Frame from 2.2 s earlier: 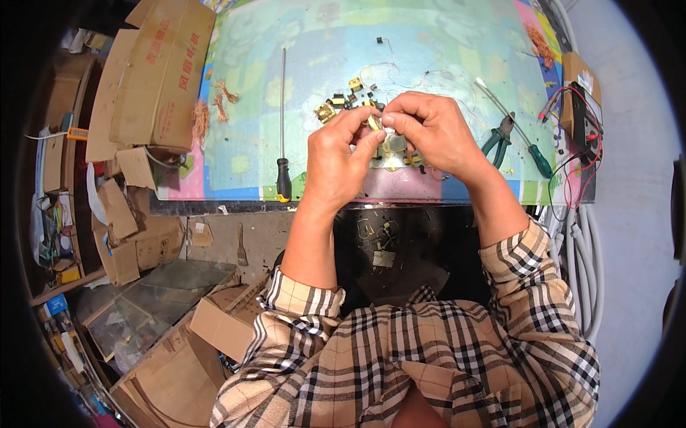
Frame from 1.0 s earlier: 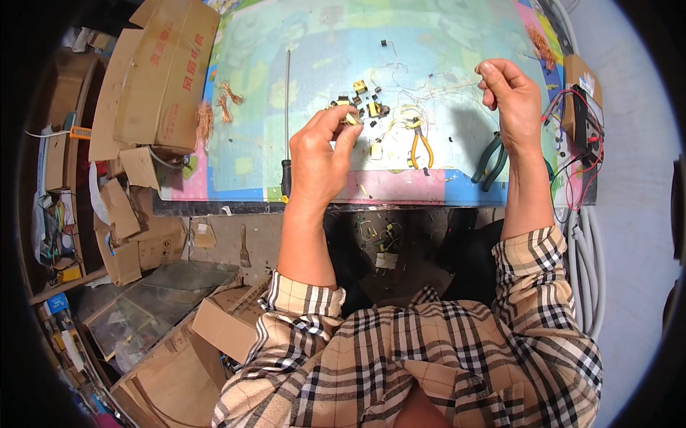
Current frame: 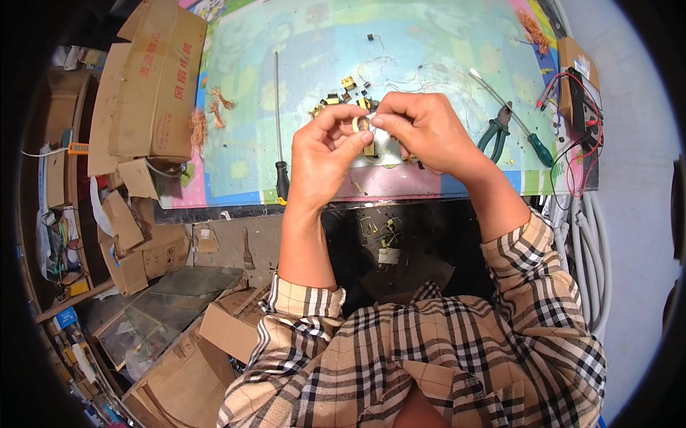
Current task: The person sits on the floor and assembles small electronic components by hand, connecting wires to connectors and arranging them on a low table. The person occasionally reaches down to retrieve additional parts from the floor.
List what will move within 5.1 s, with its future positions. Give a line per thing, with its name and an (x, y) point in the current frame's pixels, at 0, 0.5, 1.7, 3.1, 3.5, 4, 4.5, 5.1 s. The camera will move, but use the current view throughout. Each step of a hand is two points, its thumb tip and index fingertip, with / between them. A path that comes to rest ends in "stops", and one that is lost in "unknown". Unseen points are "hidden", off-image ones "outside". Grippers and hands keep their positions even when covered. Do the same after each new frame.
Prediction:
small yellow taped coil ring: (361, 124) (340, 121) (360, 126) (323, 116) (333, 115) (350, 123) (356, 121) (327, 115)
thin copper wire strands: (398, 97) (388, 105) hidden (379, 115) (387, 98) (397, 94) (384, 106) (368, 121)
left hand: (369, 135)/(364, 113) (352, 128)/(345, 114) (369, 132)/(360, 119) (319, 110)/(324, 104) (330, 115)/(336, 116) (347, 129)/(350, 124) (348, 119)/(353, 114) (326, 120)/(331, 105)
right hand: (380, 120)/(384, 125) (416, 92)/(415, 105) (380, 125)/(389, 132) (406, 108)/(412, 122) (411, 88)/(417, 96) (422, 85)/(429, 87) (379, 117)/(374, 105) (389, 112)/(391, 111)

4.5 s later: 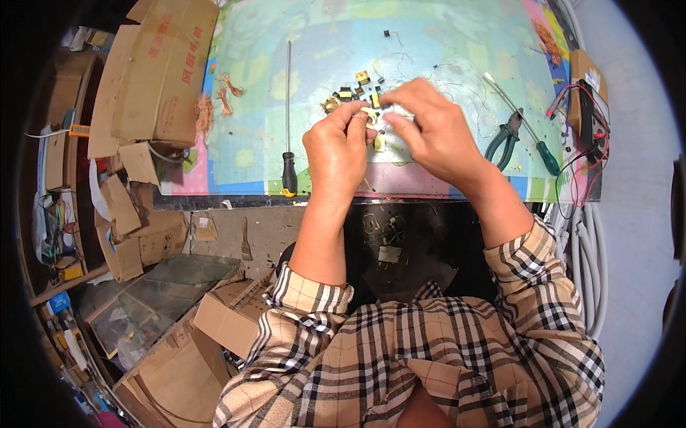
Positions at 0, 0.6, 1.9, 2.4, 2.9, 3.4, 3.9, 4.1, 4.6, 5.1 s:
small yellow taped coil ring: (370, 116) (342, 108) (378, 122) (353, 120) (379, 119) (382, 112) (361, 113) (385, 117) (368, 114) (389, 115)
thin copper wire strands: (400, 103) (383, 116) (409, 94) hidden hidden hidden (386, 118) (399, 109) (396, 111) hidden
left hand: (363, 113)/(368, 109) (341, 113)/(346, 97) (378, 116)/(382, 128) (347, 106)/(357, 118) (365, 113)/(369, 120) (381, 117)/(380, 112) (359, 108)/(362, 112) (377, 118)/(374, 121) (366, 111)/(366, 117) (386, 122)/(380, 128)
right hand: (397, 113)/(391, 101) (405, 108)/(407, 108) (435, 81)/(431, 83) (402, 116)/(396, 109) (393, 116)/(389, 125) (390, 121)/(387, 127) (404, 113)/(408, 120) (406, 110)/(410, 117) (415, 111)/(412, 111) (405, 117)/(407, 120)

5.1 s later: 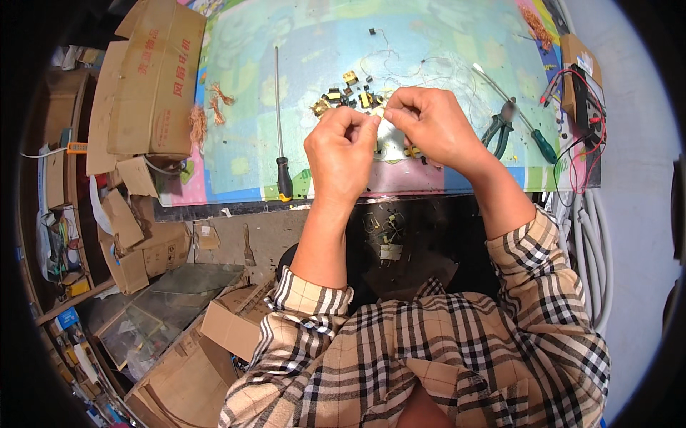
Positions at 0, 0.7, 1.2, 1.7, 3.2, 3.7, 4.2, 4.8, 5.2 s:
small yellow taped coil ring: (377, 113) (379, 127) (376, 119) (353, 108) (346, 112) (352, 109) (335, 108) (345, 111) (271, 105)
thin copper wire strands: hidden hidden hidden hidden hidden (378, 114) (388, 99) (393, 93) (377, 104)
left hand: (375, 120)/(369, 127) (372, 115)/(374, 122) (372, 116)/(372, 122) (353, 110)/(356, 114) (345, 106)/(348, 116) (346, 105)/(351, 113) (320, 103)/(331, 110) (342, 120)/(337, 109) (282, 114)/(277, 99)
right hand: (393, 115)/(395, 117) (388, 117)/(392, 117) (392, 120)/(381, 113) (401, 121)/(381, 112) (412, 91)/(397, 68) (397, 106)/(395, 109) (419, 96)/(418, 99) (421, 80)/(414, 82) (421, 103)/(415, 107)

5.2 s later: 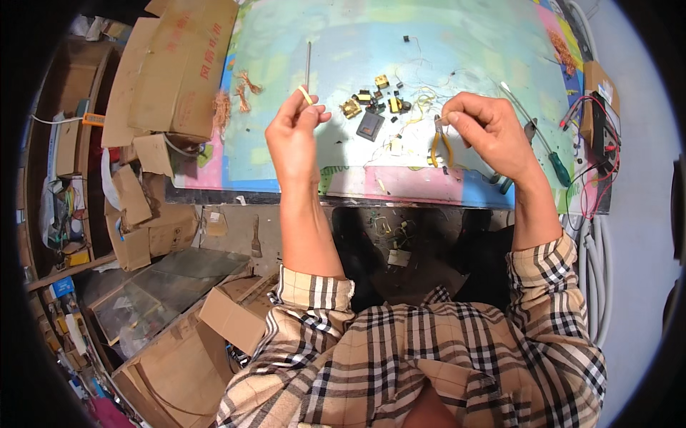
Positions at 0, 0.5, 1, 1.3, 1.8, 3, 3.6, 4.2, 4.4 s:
small yellow taped coil ring: (307, 96) (319, 106) hidden hidden hidden hidden hidden hidden hidden
thin copper wire strands: (413, 109) (434, 93) (459, 87) (475, 92) hidden (453, 122) hidden hidden hidden
left hand: (317, 107)/(313, 92) (304, 100)/(313, 102) (408, 149)/(404, 161) (450, 250)/(443, 233) (430, 163)/(411, 120) (293, 112)/(317, 93) (327, 108)/(301, 91) (440, 35)/(444, 30) (408, 7)/(422, 30)
right hand: (455, 114)/(449, 117) (478, 83)/(474, 83) (494, 78)/(489, 76) (522, 69)/(512, 68) (395, 165)/(392, 158) (504, 123)/(500, 123) (486, 54)/(497, 67) outside outside

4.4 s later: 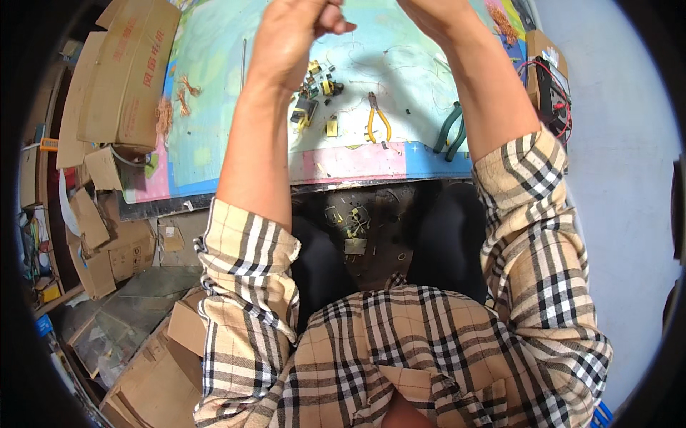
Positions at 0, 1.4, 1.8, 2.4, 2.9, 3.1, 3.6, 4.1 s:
thin copper wire strands: hidden (166, 167) (138, 232) (115, 222) (277, 249) (276, 237) (284, 224) (280, 183)
right hand: outside (360, 99)/(364, 109) (273, 226)/(228, 168) (372, 214)/(369, 199) (324, 120)/(320, 117) (313, 113)/(313, 111) (309, 99)/(314, 98) (354, 63)/(360, 59)

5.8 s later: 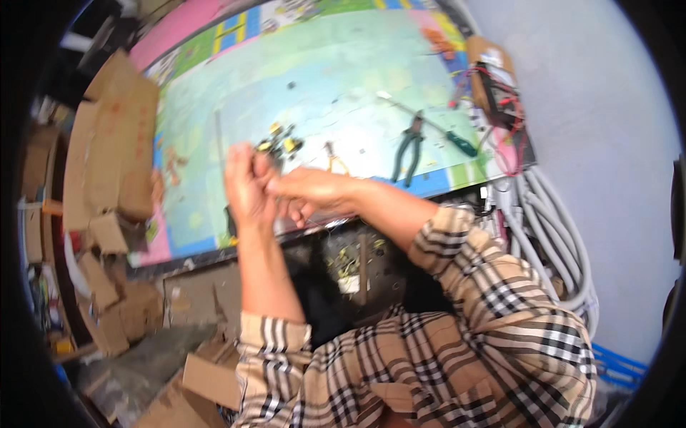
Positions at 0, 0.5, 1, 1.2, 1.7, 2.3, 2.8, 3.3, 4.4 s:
thin copper wire strands: (280, 194) (278, 203) (296, 166) (299, 170) (306, 176) (311, 197) (320, 177) (312, 181) (319, 169)
left hand: (242, 144)/(248, 159) (249, 164)/(251, 165) (271, 152)/(289, 149) (283, 155)/(302, 153) (299, 162)/(316, 167) (318, 172)/(326, 180) (323, 183)/(326, 198) (312, 188)/(313, 207) (314, 172)/(324, 191)
right hand: (273, 184)/(277, 205) (296, 201)/(311, 205) (302, 152)/(306, 163) (298, 151)/(302, 164) (305, 154)/(306, 160) (309, 145)/(313, 144) (329, 135)/(331, 139) (333, 178)/(317, 160) (315, 161)/(311, 161)

